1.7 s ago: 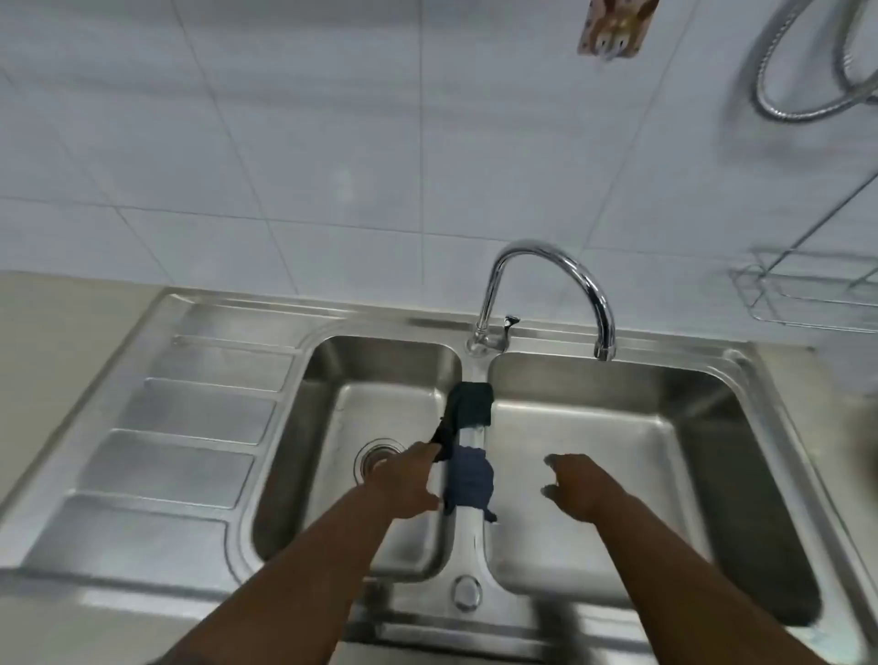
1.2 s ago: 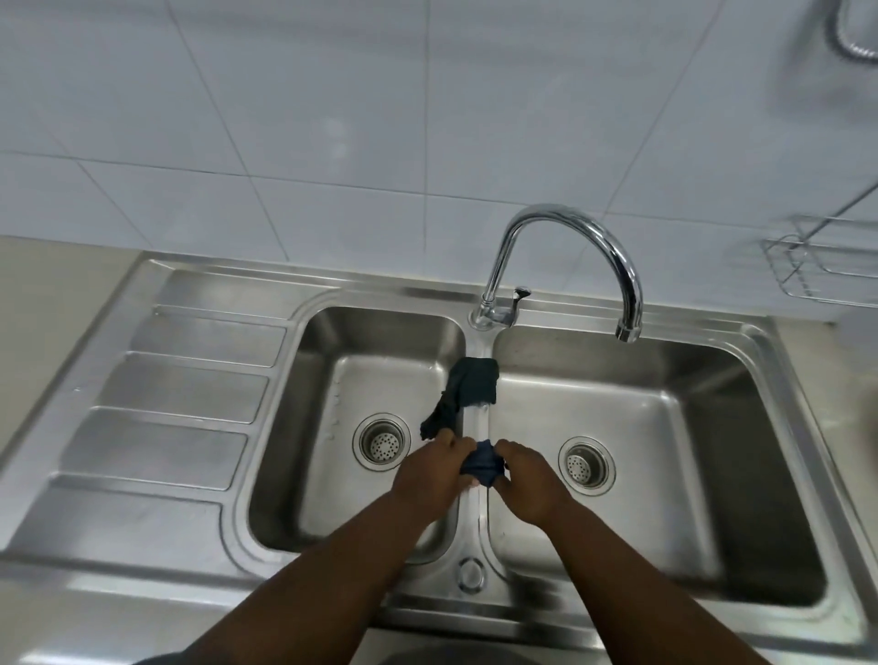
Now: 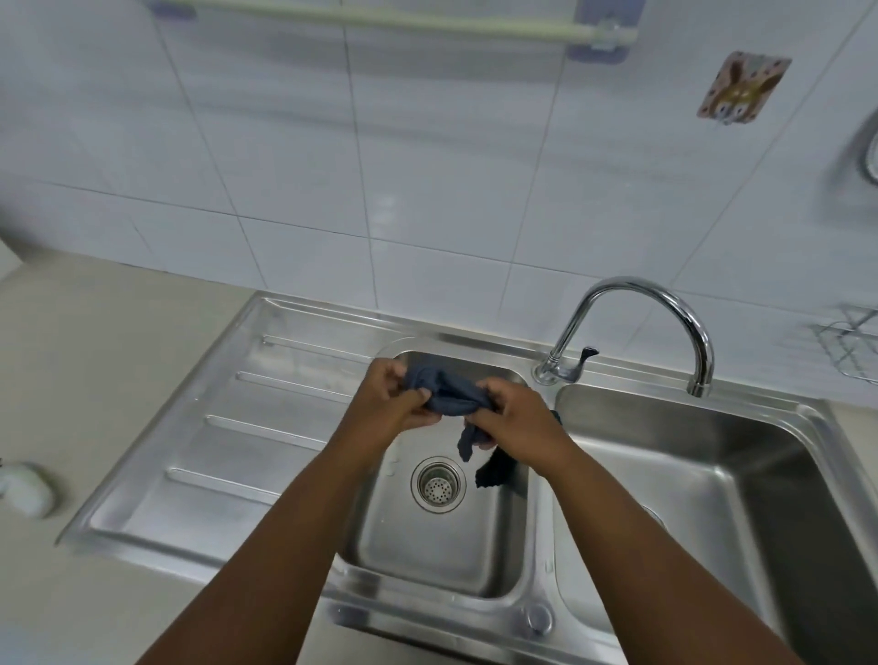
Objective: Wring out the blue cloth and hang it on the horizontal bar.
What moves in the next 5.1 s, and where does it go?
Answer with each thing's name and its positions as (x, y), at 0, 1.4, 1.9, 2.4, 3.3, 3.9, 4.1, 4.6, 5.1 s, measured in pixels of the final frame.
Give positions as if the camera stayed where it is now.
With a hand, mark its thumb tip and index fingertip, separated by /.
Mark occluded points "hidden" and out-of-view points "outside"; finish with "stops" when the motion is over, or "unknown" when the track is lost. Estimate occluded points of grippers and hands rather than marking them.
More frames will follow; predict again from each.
blue cloth: (450, 394) (439, 492) (462, 488) (444, 483) (440, 487) (443, 474) (438, 475) (435, 488) (461, 443)
left hand: (424, 393)/(414, 373) (430, 517)/(430, 506) (436, 480)/(465, 452) (431, 473)/(426, 474) (439, 514)/(446, 488) (431, 439)/(429, 461) (433, 441)/(432, 453) (429, 385)/(434, 396) (355, 364)/(367, 360)
right hand: (469, 416)/(465, 406) (440, 498)/(447, 486) (442, 492)/(451, 497) (443, 503)/(450, 503) (436, 509)/(438, 471) (427, 487)/(428, 459) (448, 473)/(441, 461) (440, 424)/(446, 418) (563, 423)/(550, 424)

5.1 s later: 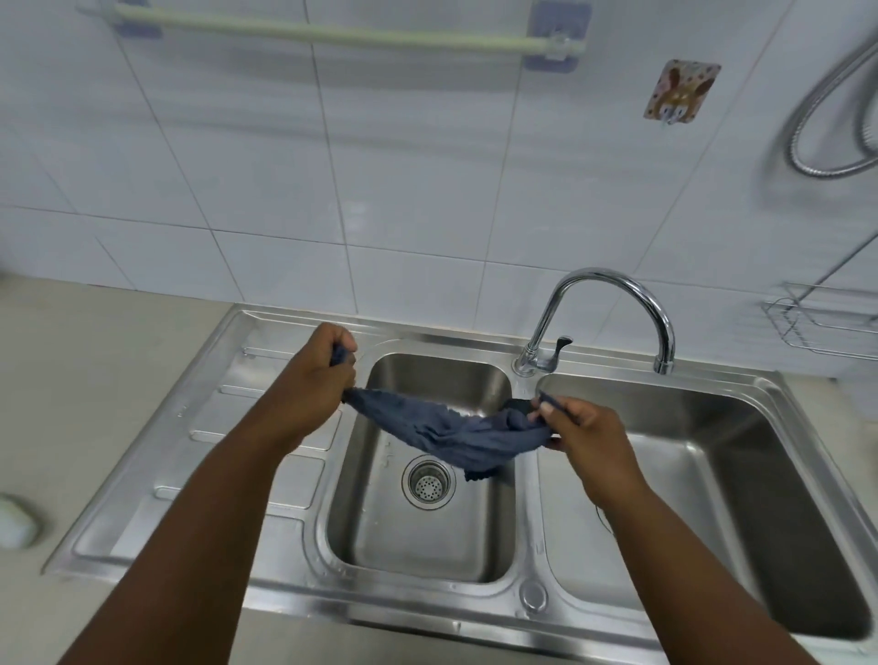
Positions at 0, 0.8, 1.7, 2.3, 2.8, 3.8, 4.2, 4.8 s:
blue cloth: (450, 432) (410, 432) (429, 421) (439, 486) (439, 424) (426, 451) (413, 243) (394, 129)
left hand: (343, 365)/(354, 360) (429, 366)/(451, 354) (357, 359)/(348, 361) (342, 422)/(345, 424) (331, 414)/(338, 421) (299, 347)/(308, 346) (229, 114)/(244, 118) (253, 13)/outside
right hand: (543, 407)/(532, 409) (450, 401)/(450, 413) (531, 420)/(535, 427) (541, 428)/(528, 430) (532, 433)/(523, 442) (516, 393)/(498, 385) (508, 131)/(497, 131) (415, 55)/(411, 4)

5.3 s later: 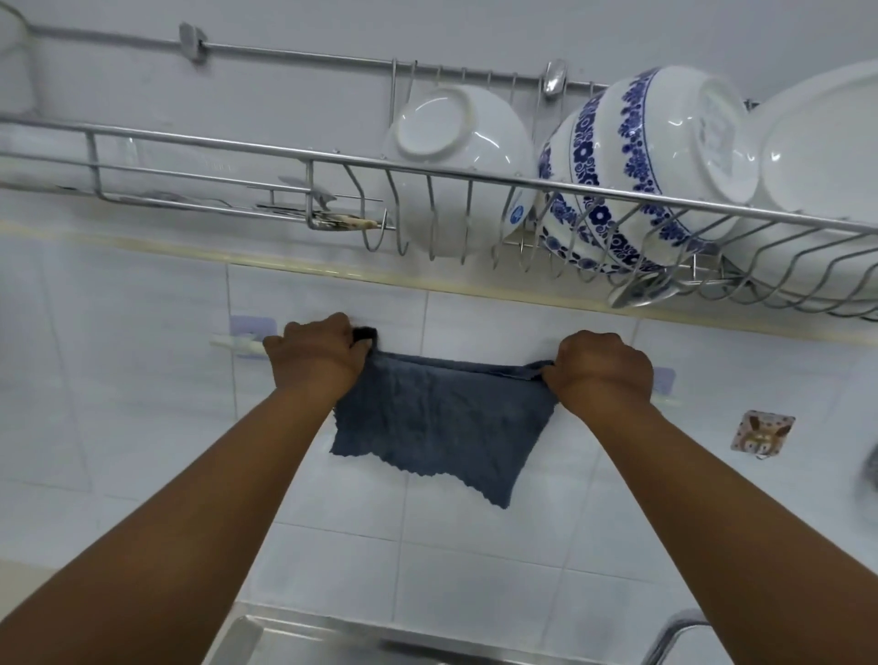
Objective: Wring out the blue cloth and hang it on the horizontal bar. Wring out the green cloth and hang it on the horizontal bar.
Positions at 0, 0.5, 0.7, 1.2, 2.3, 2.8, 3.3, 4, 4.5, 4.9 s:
blue cloth: (442, 420) (442, 429) (442, 422) (395, 414) (358, 409) stops
left hand: (367, 335)/(343, 340) (363, 344)/(347, 357) (376, 361)/(366, 351) (326, 386)/(310, 346) (468, 604)/(421, 536) outside outside outside outside outside
right hand: (556, 366)/(571, 373) (522, 382)/(518, 351) (516, 403)/(514, 382) (493, 424)/(495, 386) (620, 599)/(627, 534) outside outside outside outside outside

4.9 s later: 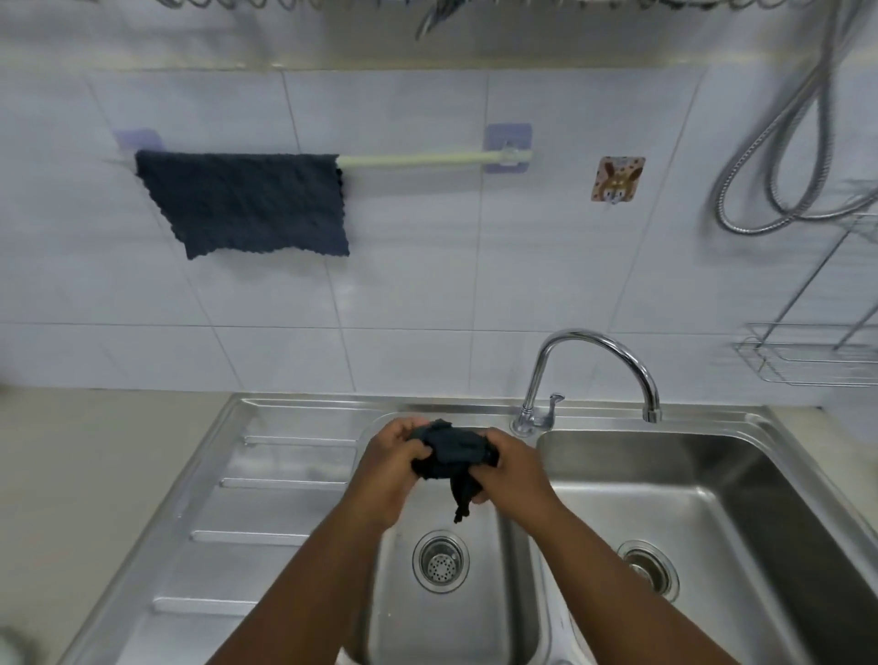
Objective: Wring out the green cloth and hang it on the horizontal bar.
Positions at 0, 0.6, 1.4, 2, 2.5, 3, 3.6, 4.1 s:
dark green cloth: (454, 454) (457, 479) (449, 508) (464, 524) (455, 535) (460, 520) (455, 538) (448, 557)
left hand: (428, 455)/(434, 427) (445, 481)/(449, 472) (443, 537)/(438, 525) (442, 512)/(447, 494) (436, 549)/(427, 550) (447, 538)/(455, 503) (429, 546)/(425, 547) (438, 575)/(430, 580)
right hand: (477, 469)/(465, 453) (460, 485)/(451, 460) (454, 519)/(451, 503) (440, 540)/(453, 541) (459, 532)/(460, 530) (453, 561)/(459, 554) (456, 575)/(463, 569) (456, 570)/(448, 512)

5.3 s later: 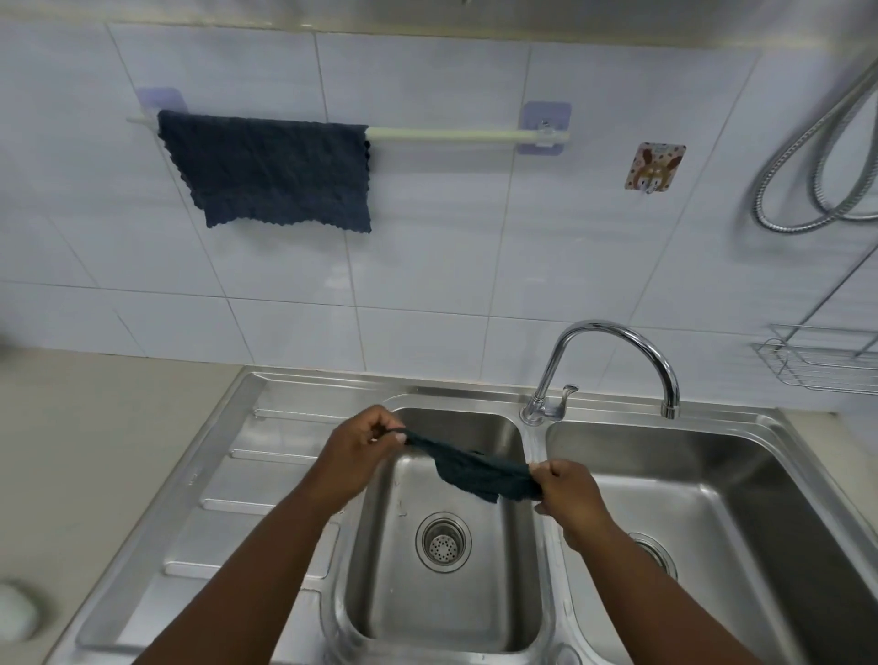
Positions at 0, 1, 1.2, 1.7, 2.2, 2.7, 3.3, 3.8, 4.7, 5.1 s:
dark green cloth: (476, 470) (466, 452) (419, 426) (367, 449) (467, 456) (439, 366) (445, 398) (454, 520) (455, 481) (444, 275)
left hand: (401, 434)/(400, 438) (371, 385)/(374, 387) (355, 328)/(364, 332) (396, 324)/(406, 324) (373, 358)/(380, 361) (332, 302)/(340, 300) (329, 322)/(334, 321) (352, 414)/(354, 414) (341, 403)/(350, 403) (316, 210)/(322, 205)
right hand: (535, 466)/(529, 485) (547, 439)/(551, 448) (577, 350)/(568, 359) (382, 462)/(386, 439) (508, 479)/(526, 463) (562, 353)/(577, 346) (565, 374)/(560, 360) (554, 430)/(550, 427) (566, 411)/(564, 410) (566, 230)/(564, 217)

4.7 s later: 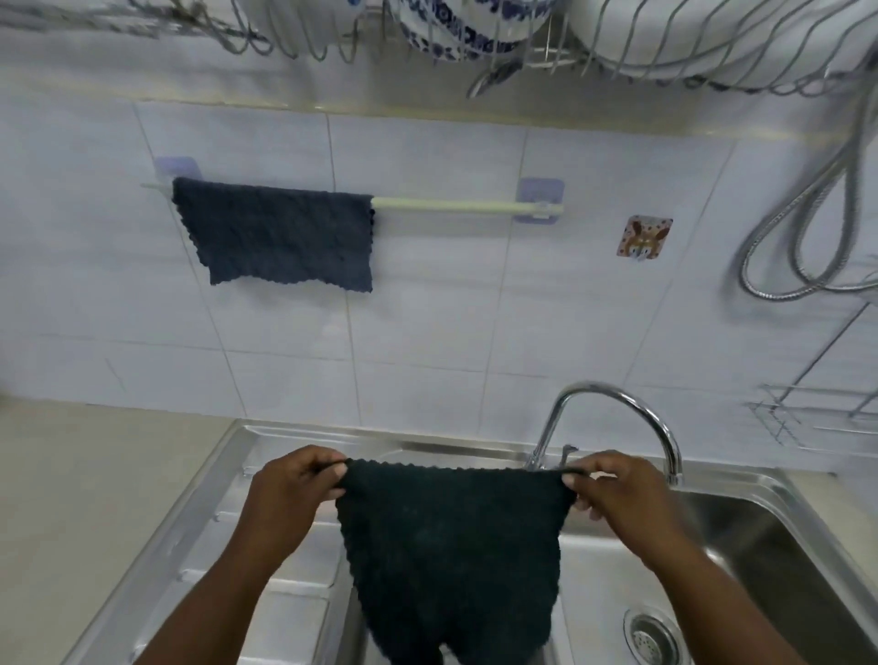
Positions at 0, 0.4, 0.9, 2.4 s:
dark green cloth: (456, 555) (446, 340) (420, 205) (417, 242)
left hand: (338, 468)/(348, 468) (322, 277)/(328, 271) (303, 112)/(312, 109) (362, 183)/(346, 208)
right hand: (569, 478)/(566, 478) (565, 298)/(562, 287) (520, 154)/(529, 115) (483, 220)/(486, 197)

